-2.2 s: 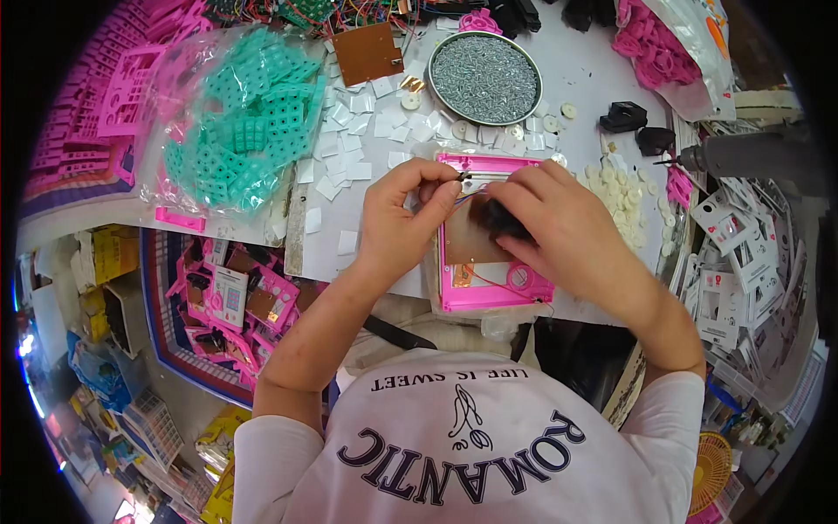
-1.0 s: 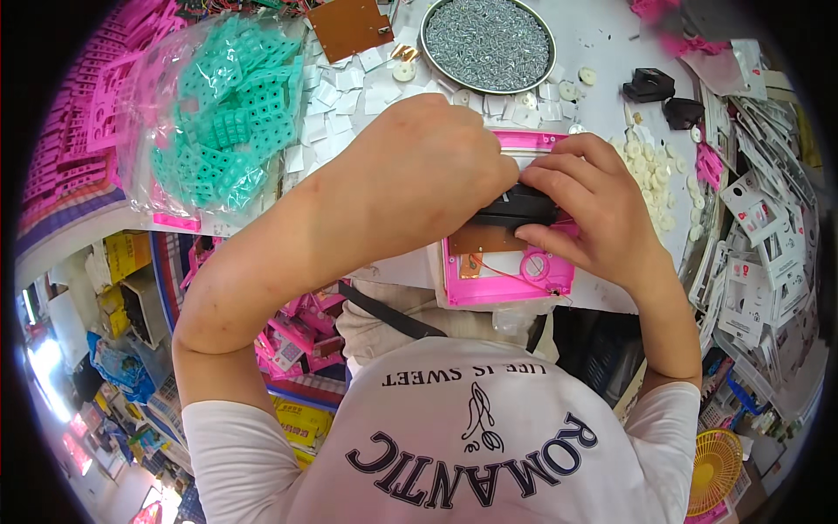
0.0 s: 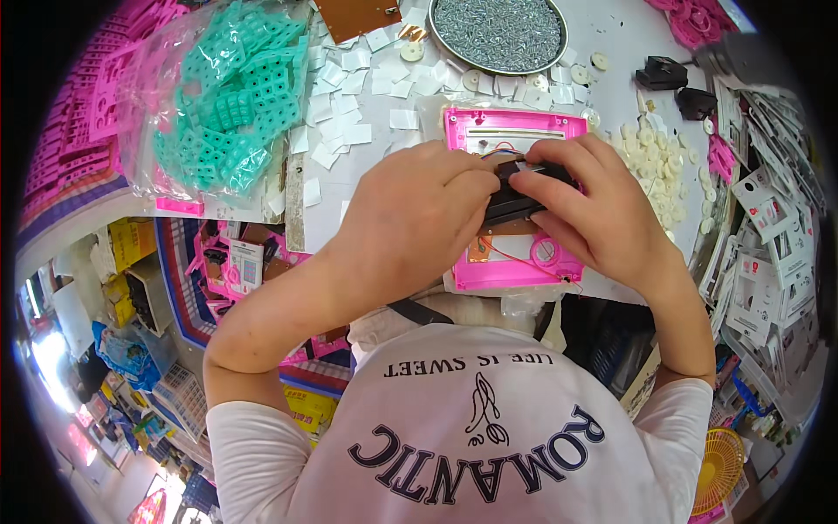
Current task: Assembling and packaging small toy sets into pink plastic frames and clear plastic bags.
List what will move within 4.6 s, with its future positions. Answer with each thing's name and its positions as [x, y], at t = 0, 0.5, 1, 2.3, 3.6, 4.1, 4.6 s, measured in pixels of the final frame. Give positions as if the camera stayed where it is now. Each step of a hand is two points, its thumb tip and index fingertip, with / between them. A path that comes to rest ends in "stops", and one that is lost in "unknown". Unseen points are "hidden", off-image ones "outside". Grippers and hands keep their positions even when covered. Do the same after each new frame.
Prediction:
gray electric screwdriver: [753, 60] [753, 60] [753, 60] [729, 33] [761, 288] [756, 278] [718, 238]
left hand: [474, 201]/[493, 184] [488, 188]/[484, 175] [495, 182]/[481, 169] [532, 123]/[520, 107] [500, 175]/[487, 159] [487, 241]/[484, 197] [495, 222]/[498, 173]
right hand: [547, 218]/[523, 180] [548, 224]/[529, 188] [550, 240]/[534, 183] unknown

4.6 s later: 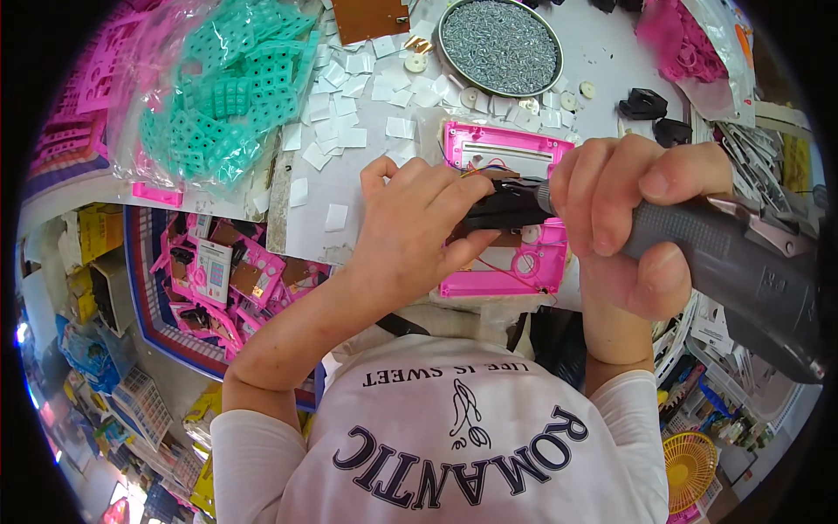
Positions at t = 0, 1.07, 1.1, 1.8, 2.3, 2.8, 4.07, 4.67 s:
black plastic module with wires: [503, 204] [510, 200] [510, 200] [518, 155] [520, 153] [514, 156] [576, 150] [599, 156]
gray electric screwdriver: [694, 249] [762, 132] [762, 132] [762, 132] [762, 132] [758, 197] [741, 170] [735, 89]
left hand: [479, 234]/[489, 188] [488, 228]/[491, 183] [488, 229]/[491, 184] [488, 230]/[487, 158] [484, 216]/[489, 156] [499, 74]/[488, 67] [525, 179]/[530, 150] [517, 176]/[530, 142]
right hand: [666, 285]/[653, 178] [537, 245]/[551, 120] [536, 237]/[542, 139] [551, 114]/[573, 121] [546, 176]/[536, 143] [755, 290]/[732, 46] [675, 138]/[684, 95] [714, 74]/outside

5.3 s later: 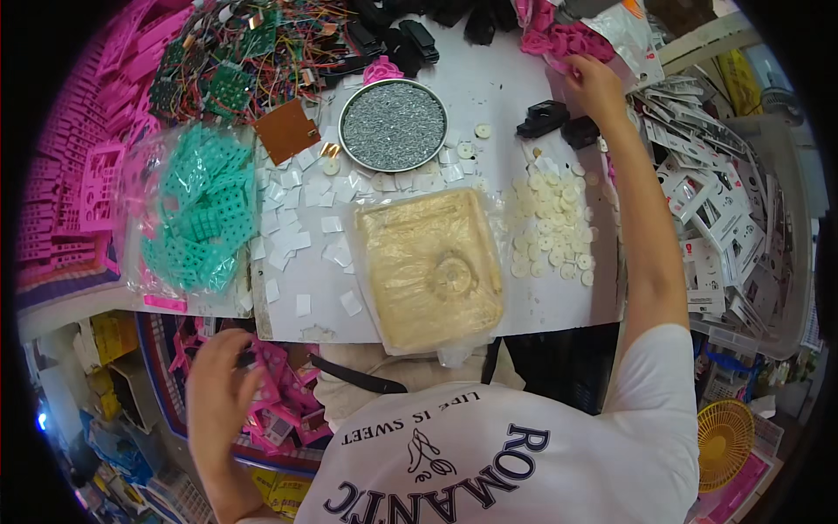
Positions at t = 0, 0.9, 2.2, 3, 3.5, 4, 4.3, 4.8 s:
pink plastic frame with cutouts: hidden hidden [95, 184] [95, 184] [65, 194] [413, 282] [407, 243] [369, 224]
left hand: [255, 372]/[246, 342] [445, 325]/[449, 284] [234, 180]/[220, 177] [100, 189]/[89, 190] [69, 202]/[65, 209] [248, 271]/[175, 165] [343, 281]/[298, 219] [315, 277]/[262, 219]
right hand: [572, 79]/[566, 63] [466, 264]/[474, 258] [479, 320]/[465, 287] [476, 321]/[461, 287] [464, 322]/[458, 289] [427, 337]/[401, 263] [484, 268]/[467, 238] [655, 135]/[661, 127]

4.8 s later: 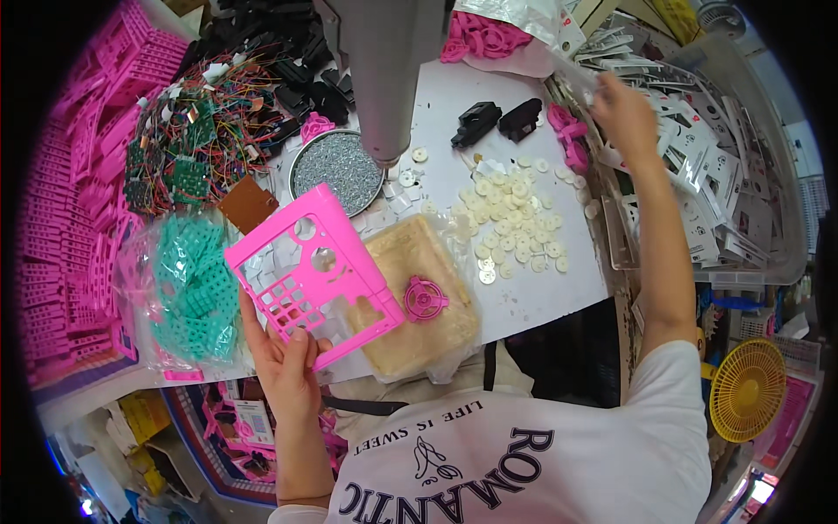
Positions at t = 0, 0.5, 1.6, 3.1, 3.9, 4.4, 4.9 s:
pink plastic frame with cutouts: [314, 278] [341, 276] [385, 287] [356, 296] [317, 272] stops
white printed faceplate card: [579, 76] [538, 178] [295, 284] [350, 320] [310, 297] [305, 308] [305, 307]
left hand: [299, 327]/[247, 287] [300, 307]/[281, 263] [290, 321]/[204, 270] [376, 349]/[287, 291] [294, 316]/[240, 281] [286, 324]/[230, 290] [346, 341]/[246, 282]
right hand: [598, 99]/[602, 88] [626, 161]/[607, 140] [398, 289]/[383, 274] [382, 301]/[361, 281] [392, 370]/[361, 322] [393, 368]/[368, 326] [386, 371]/[357, 328]

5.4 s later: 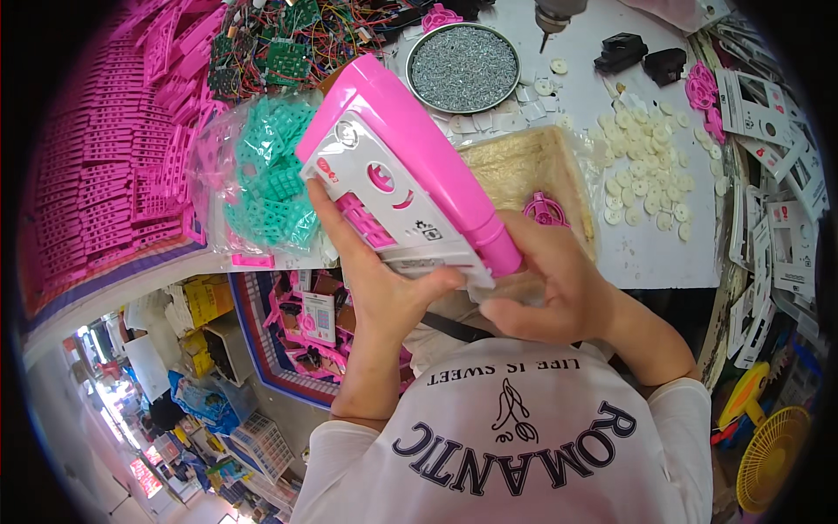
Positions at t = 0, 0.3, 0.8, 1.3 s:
white printed faceplate card: [390, 203] [396, 195] [398, 211] [406, 209]
left hand: [479, 284]/[312, 181] [483, 277]/[310, 178] [478, 300]/[322, 174] [312, 188]/[322, 153]
right hand: [489, 294]/[467, 230] [487, 288]/[469, 222] [484, 296]/[465, 232] [506, 279]/[485, 230]

